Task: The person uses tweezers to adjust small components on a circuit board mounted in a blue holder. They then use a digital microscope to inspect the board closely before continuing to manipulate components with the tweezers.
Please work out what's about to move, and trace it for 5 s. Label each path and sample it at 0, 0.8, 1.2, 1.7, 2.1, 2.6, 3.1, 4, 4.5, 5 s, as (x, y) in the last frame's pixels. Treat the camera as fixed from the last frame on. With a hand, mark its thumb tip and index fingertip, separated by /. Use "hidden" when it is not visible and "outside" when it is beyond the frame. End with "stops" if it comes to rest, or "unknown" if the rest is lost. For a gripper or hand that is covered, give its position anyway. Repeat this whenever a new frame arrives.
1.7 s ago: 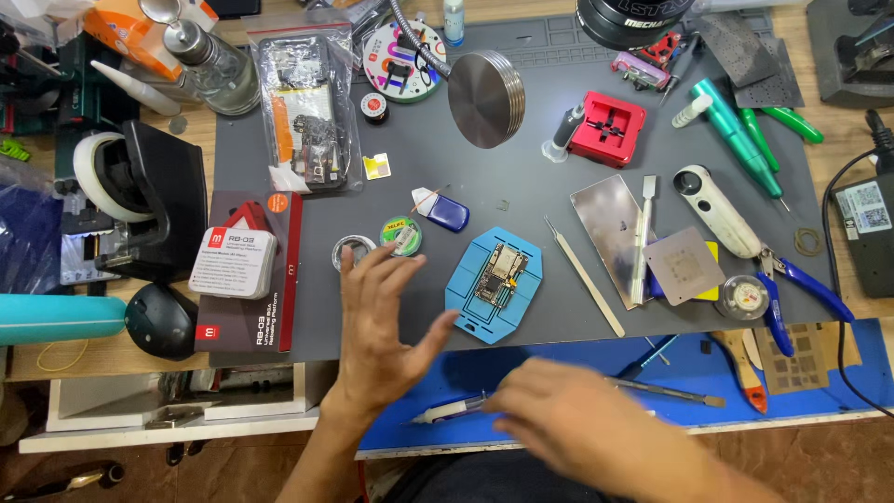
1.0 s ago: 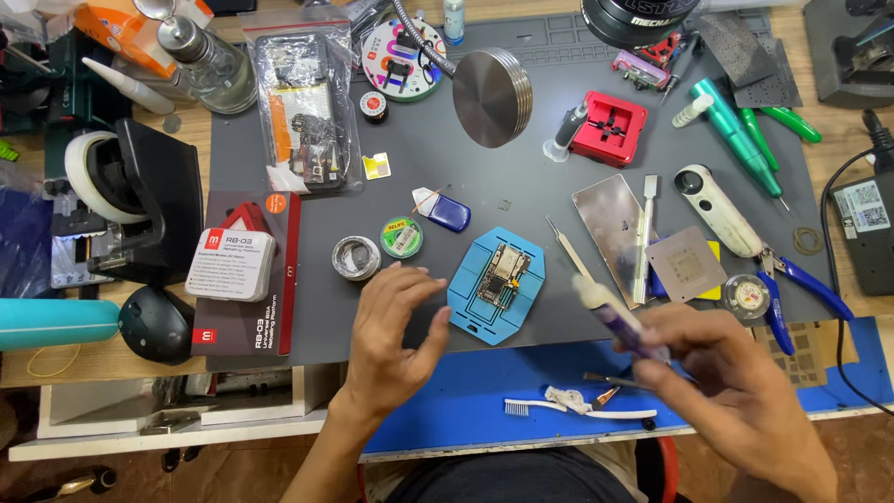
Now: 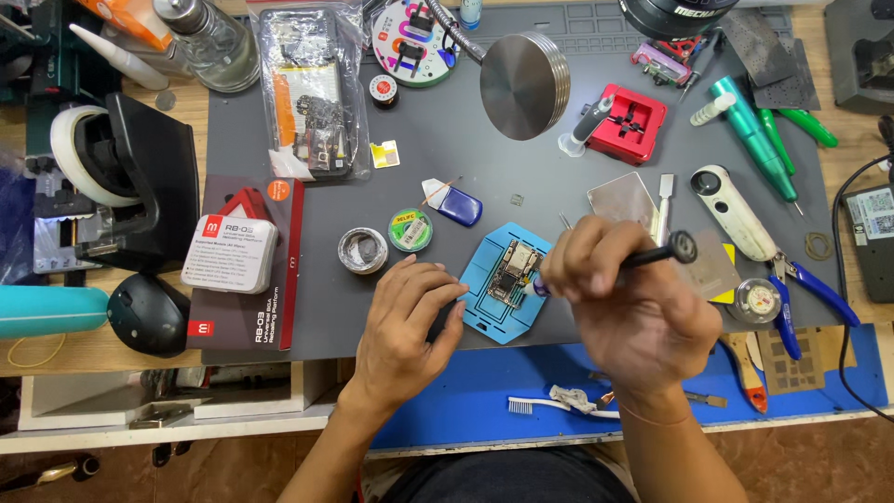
purple flux syringe with black plunger: (615, 265) (582, 288) (582, 287) (582, 285) (587, 291) (588, 290) (521, 443) (506, 400) stops
tiny dark square chip: (517, 198) (517, 198) (517, 198) (517, 198) (517, 198) (517, 198) (517, 198) (525, 220) (531, 235) (505, 321)
left hand: (462, 302)/(462, 289) (462, 302)/(466, 287) (462, 302)/(466, 287) (463, 301)/(467, 287) (464, 301)/(466, 287) (464, 301)/(466, 287) (456, 298)/(461, 282) (445, 295)/(450, 273) (448, 296)/(454, 276) (496, 337)/(500, 331)
right hand: (662, 288)/(609, 294) (630, 270)/(586, 316) (620, 268)/(581, 315) (621, 264)/(581, 313) (624, 272)/(586, 320) (624, 269)/(587, 320) (528, 461)/(523, 437) (524, 205)/(528, 197) (543, 240)/(543, 234) (516, 321)/(517, 318)

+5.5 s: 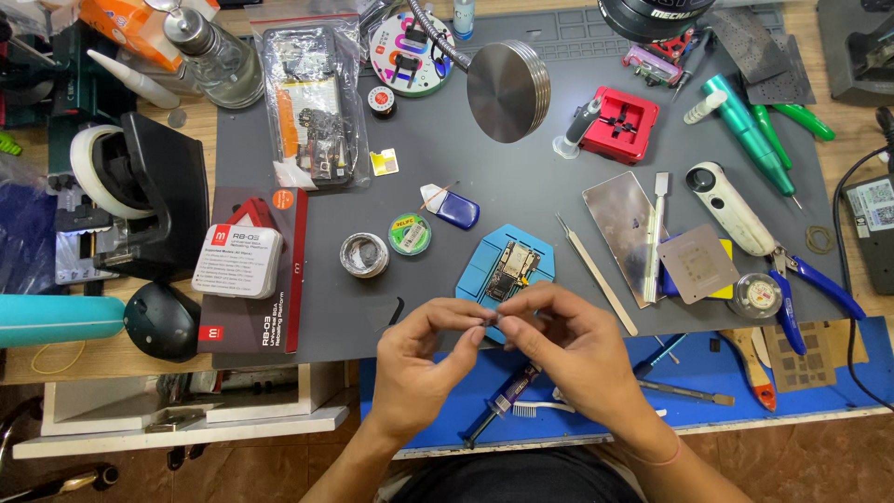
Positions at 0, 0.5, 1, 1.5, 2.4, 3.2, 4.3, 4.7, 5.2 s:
tiny dark square chip: (492, 320) (506, 339) (506, 333) (496, 292) hidden hidden hidden hidden hidden
blue holder with circuit board: (506, 278) (506, 278) (506, 278) (506, 278) (505, 283) (505, 285) (501, 299) stops
metal tweezers: (598, 275) (598, 275) (598, 275) (598, 275) (598, 275) (593, 237) (698, 271) (545, 253) (552, 255)
left hand: (480, 331)/(479, 331) (504, 354)/(503, 349) (499, 345)/(501, 339) (460, 301)/(459, 287) (480, 326)/(460, 269) (530, 340)/(463, 255) (501, 344)/(467, 258) (492, 345)/(471, 264) (487, 342)/(475, 262)
right hand: (506, 324)/(501, 313) (510, 357)/(513, 338) (512, 350)/(512, 330) (503, 304)/(507, 289) (554, 387)/(545, 367) (594, 270)/(599, 273) (659, 273)/(658, 256) (553, 247)/(539, 246) (560, 267)/(540, 260)

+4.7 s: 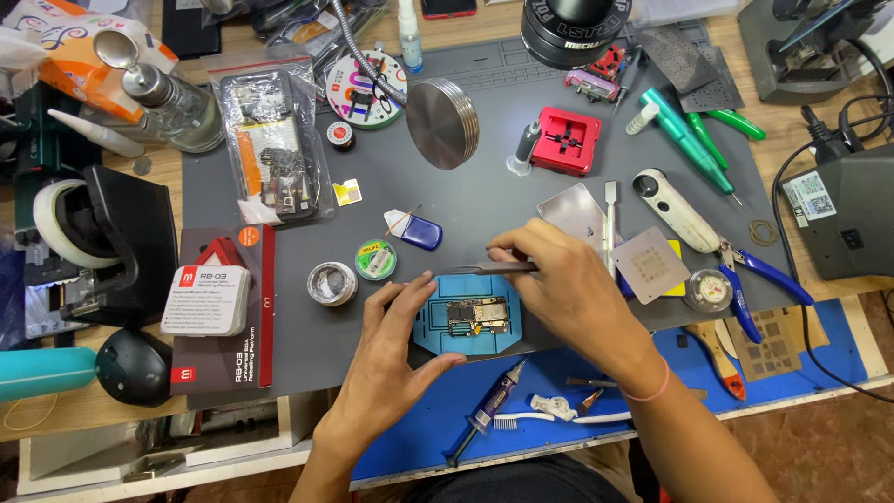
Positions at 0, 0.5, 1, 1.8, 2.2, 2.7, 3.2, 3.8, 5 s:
metal tweezers: (494, 268) (502, 269) (535, 319) (567, 277) (561, 275) (547, 285) (552, 288) stops
left hand: (461, 360)/(433, 284) (456, 357)/(438, 281) (446, 339)/(419, 273) (474, 377)/(429, 273) stops
right hand: (509, 261)/(496, 261) (519, 279)/(501, 274) (525, 326)/(521, 330) (570, 263)/(536, 277) (530, 280)/(519, 264) (533, 289)/(531, 282) (530, 288)/(527, 292) stops

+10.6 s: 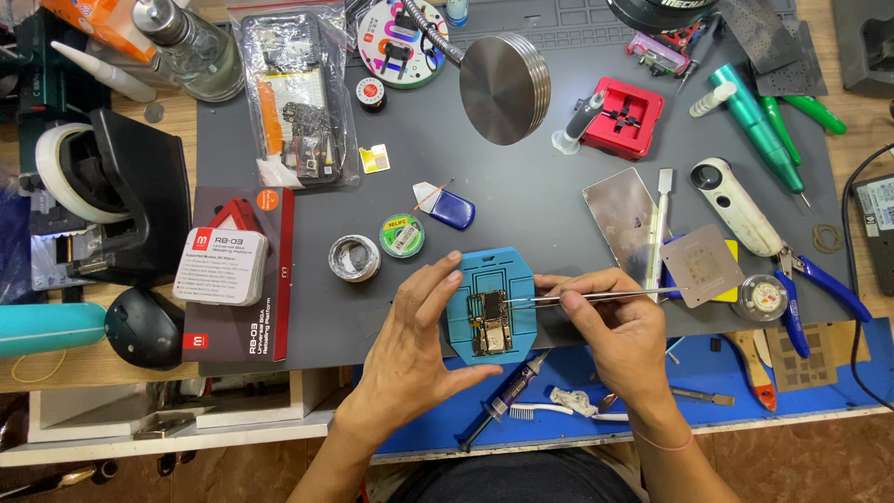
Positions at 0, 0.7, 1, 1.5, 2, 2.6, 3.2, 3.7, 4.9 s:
right hand: (565, 294)/(566, 296) (568, 293)/(566, 295) (567, 292)/(565, 294) (579, 295)/(577, 300) (585, 301)/(583, 303) (579, 300)/(579, 304) (573, 296)/(571, 301) stops

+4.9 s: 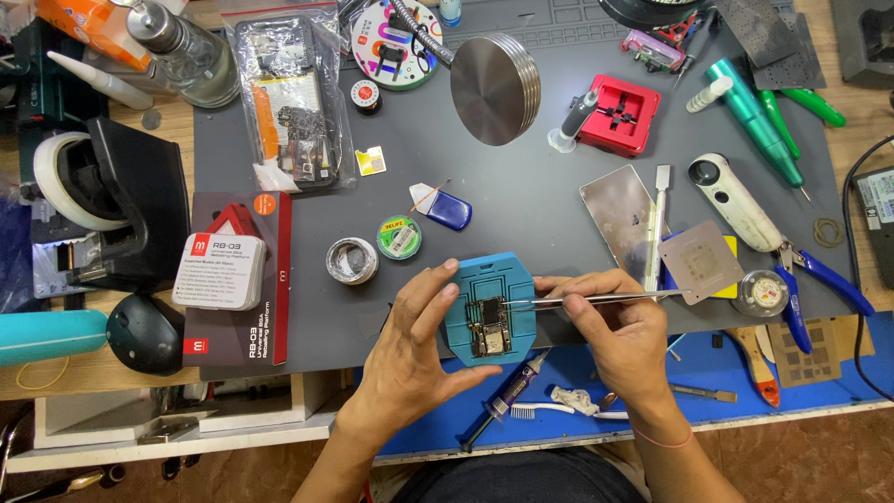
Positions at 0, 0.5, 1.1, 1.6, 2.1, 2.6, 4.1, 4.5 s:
blue holder with circuit board: (490, 310) (491, 305) (487, 305) (488, 304) (487, 298) (486, 301) (484, 292) (486, 308)
metal tweezers: (595, 298) (599, 297) (589, 284) (576, 354) (573, 307) (578, 306) (566, 301) (573, 329)
left hand: (501, 371)/(455, 291) (502, 370)/(454, 283) (500, 364)/(454, 268) (495, 362)/(458, 269) (497, 364)/(454, 265) (500, 363)/(449, 279) (507, 354)/(444, 268) (495, 369)/(443, 296)
right hand: (569, 297)/(568, 299) (571, 296)/(569, 298) (563, 280)/(560, 283) (555, 347)/(552, 308) (549, 298)/(541, 272) (558, 303)/(546, 281) (542, 299)/(532, 269) (507, 370)/(554, 294)

